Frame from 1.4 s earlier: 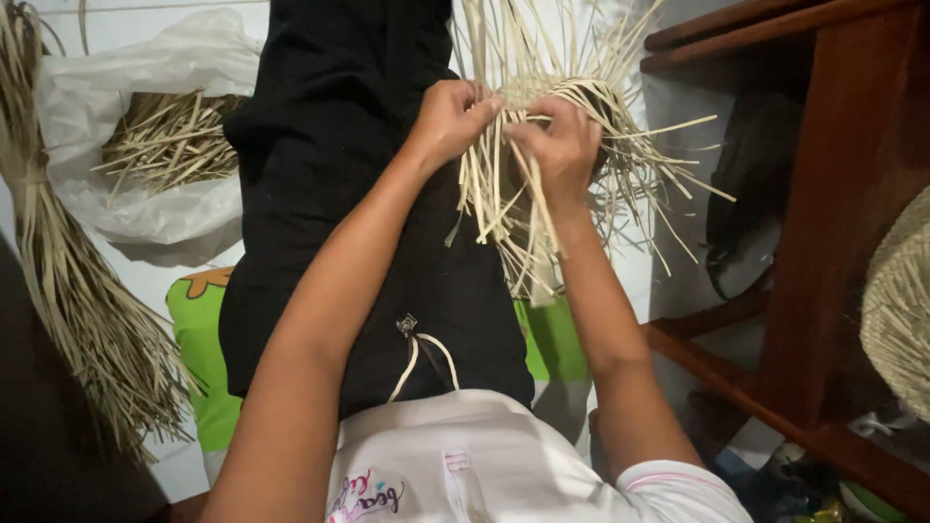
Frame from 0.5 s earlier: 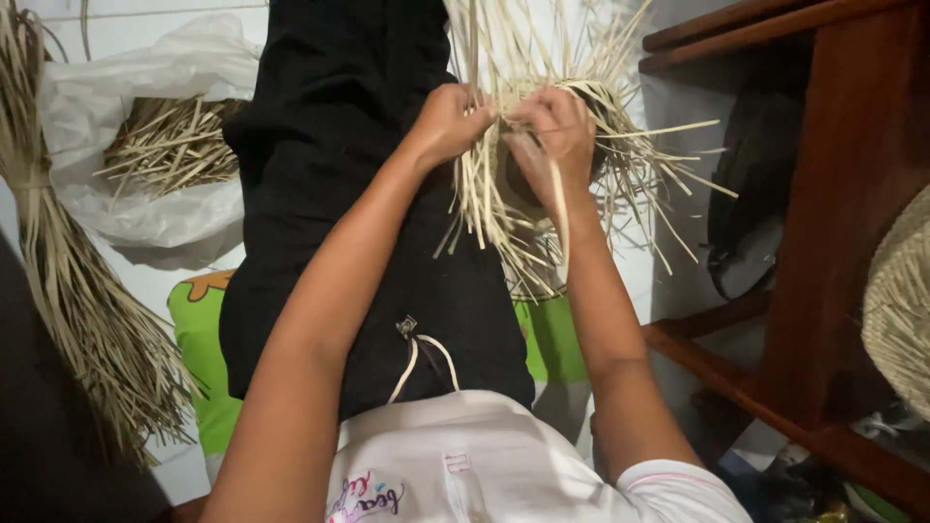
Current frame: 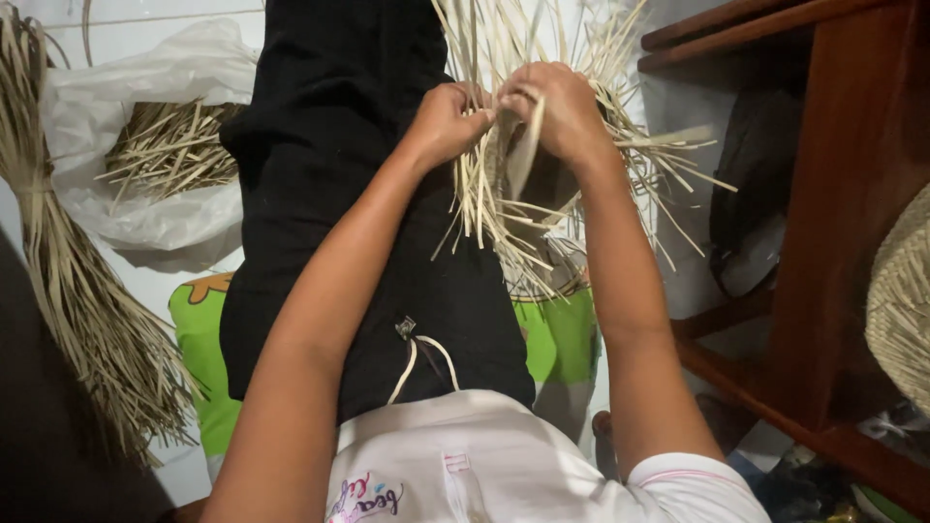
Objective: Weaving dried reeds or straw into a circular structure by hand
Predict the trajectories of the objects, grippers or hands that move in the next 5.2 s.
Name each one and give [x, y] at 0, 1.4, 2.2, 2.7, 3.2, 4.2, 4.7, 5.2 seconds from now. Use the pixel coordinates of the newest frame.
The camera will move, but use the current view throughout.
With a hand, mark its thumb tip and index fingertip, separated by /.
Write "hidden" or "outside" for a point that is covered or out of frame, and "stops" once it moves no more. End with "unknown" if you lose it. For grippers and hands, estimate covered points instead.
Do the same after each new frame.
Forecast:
left hand: [491, 112]/[493, 114] [512, 103]/[505, 115] [504, 103]/[502, 109] [504, 106]/[499, 111] [517, 105]/[506, 105] [520, 96]/[498, 108] [518, 102]/[494, 111] [522, 94]/[500, 109]
right hand: [508, 101]/[502, 100] [515, 104]/[524, 91] [553, 56]/[558, 67] [531, 104]/[536, 125] [557, 117]/[567, 90] [535, 84]/[541, 83] [527, 145]/[532, 143] [550, 134]/[555, 137]

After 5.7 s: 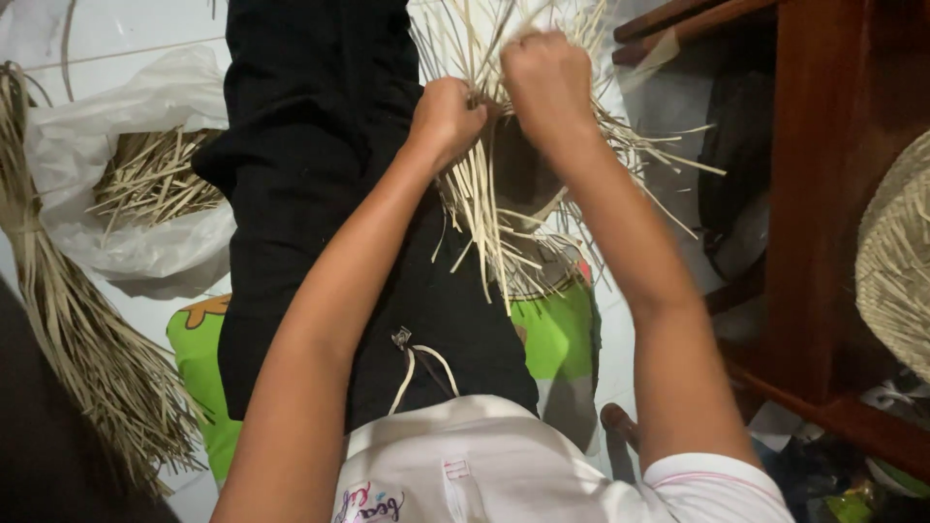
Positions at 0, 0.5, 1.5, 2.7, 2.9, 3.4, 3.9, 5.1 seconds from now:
partly woven straw basket with loose strands: [526, 148] [527, 145] [522, 146] [508, 150] stops
left hand: [490, 109]/[473, 119] [505, 104]/[492, 105] [471, 77]/[453, 63] [430, 109]/[432, 110] [428, 109]/[430, 116] [428, 114]/[432, 119] [422, 118]/[429, 119] [429, 118]/[443, 113]
right hand: [515, 77]/[520, 68] [496, 101]/[503, 93] [458, 130]/[446, 120] [474, 91]/[481, 61] [487, 179]/[494, 108] [479, 68]/[491, 67] [430, 99]/[439, 97] [428, 73]/[439, 81]

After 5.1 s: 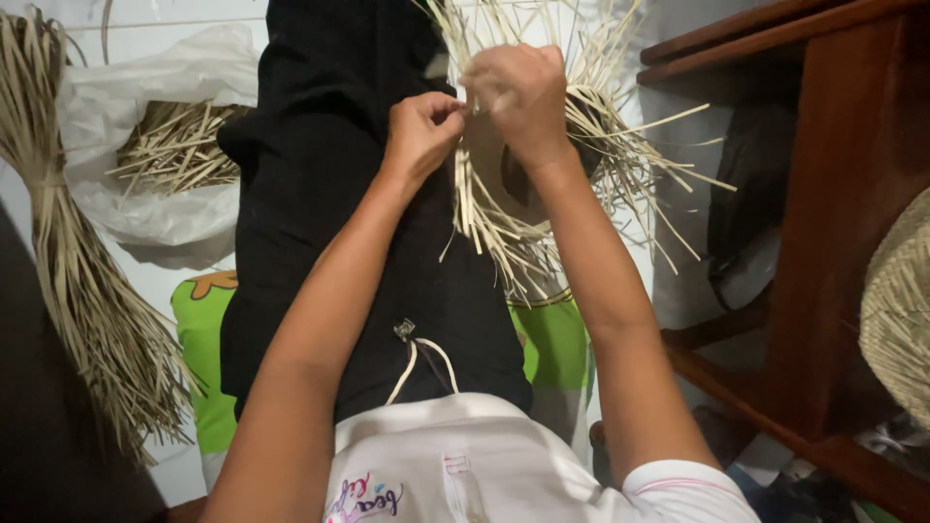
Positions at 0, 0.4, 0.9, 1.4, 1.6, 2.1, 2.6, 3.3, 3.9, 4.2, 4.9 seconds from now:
left hand: [456, 115]/[470, 112] [461, 110]/[464, 109] [460, 110]/[463, 111] [466, 115]/[463, 122] [468, 118]/[461, 131] [469, 104]/[467, 111] [469, 109]/[468, 117] [481, 108]/[468, 116] [482, 119]/[488, 121] [487, 106]/[474, 119] [491, 111]/[487, 117]
right hand: [462, 69]/[472, 78] [473, 89]/[477, 98] [473, 105]/[477, 110] [474, 79]/[470, 91] [490, 51]/[495, 64] [476, 101]/[483, 97] [488, 93]/[487, 90] [492, 117]/[496, 110] [482, 86]/[497, 86] [501, 80]/[508, 78] [503, 77]/[504, 85]

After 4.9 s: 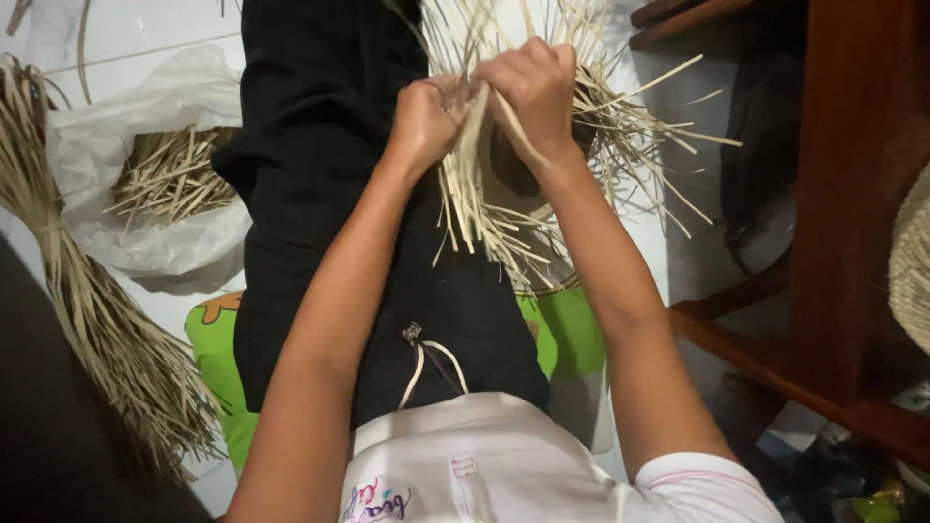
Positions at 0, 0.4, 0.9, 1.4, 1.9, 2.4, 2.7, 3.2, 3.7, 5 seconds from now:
left hand: [471, 105]/[468, 112] [472, 99]/[471, 102] [476, 94]/[466, 115] [487, 87]/[482, 98] [493, 110]/[481, 108] [484, 102]/[484, 103] [490, 95]/[479, 108] [493, 99]/[467, 112] [500, 106]/[489, 92] [503, 88]/[480, 103]
right hand: [477, 70]/[478, 79] [479, 105]/[490, 98] [482, 98]/[497, 92] [496, 83]/[506, 80] [520, 68]/[521, 72] [501, 84]/[515, 86] [493, 85]/[503, 81] [492, 101]/[504, 101] [506, 91]/[512, 82] [522, 96]/[528, 97]

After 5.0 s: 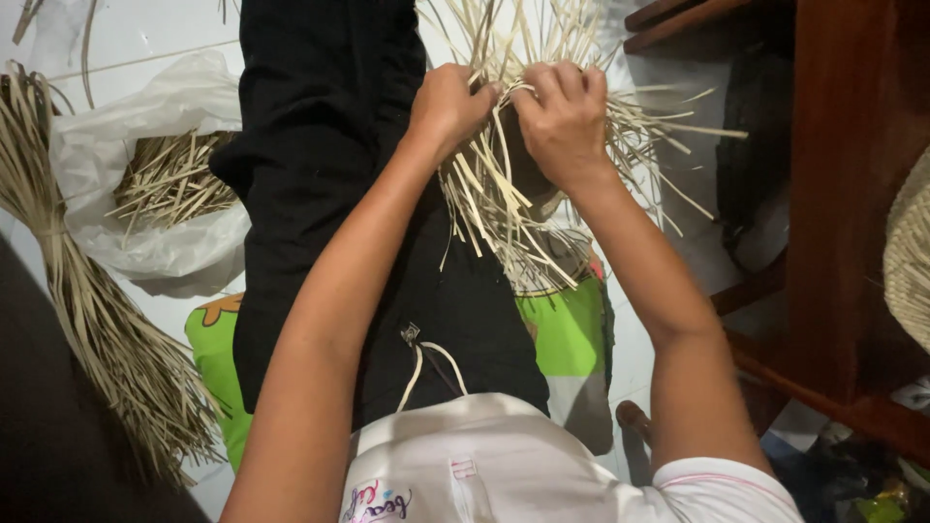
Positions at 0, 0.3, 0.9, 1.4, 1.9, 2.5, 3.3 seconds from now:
partly woven straw basket with loose strands: [533, 135] [534, 132] [531, 140] [531, 136] [529, 138] [525, 143] [538, 161]
left hand: [499, 85]/[476, 101] [501, 81]/[476, 98] [488, 99]/[474, 105] [495, 92]/[486, 81] [503, 86]/[464, 63] [475, 94]/[482, 80] [493, 115]/[490, 91]
right hand: [517, 92]/[523, 93] [532, 112]/[529, 111] [533, 21]/[525, 21] [497, 89]/[504, 82] [474, 114]/[472, 113] [582, 121]/[597, 119] [596, 146]/[620, 129]

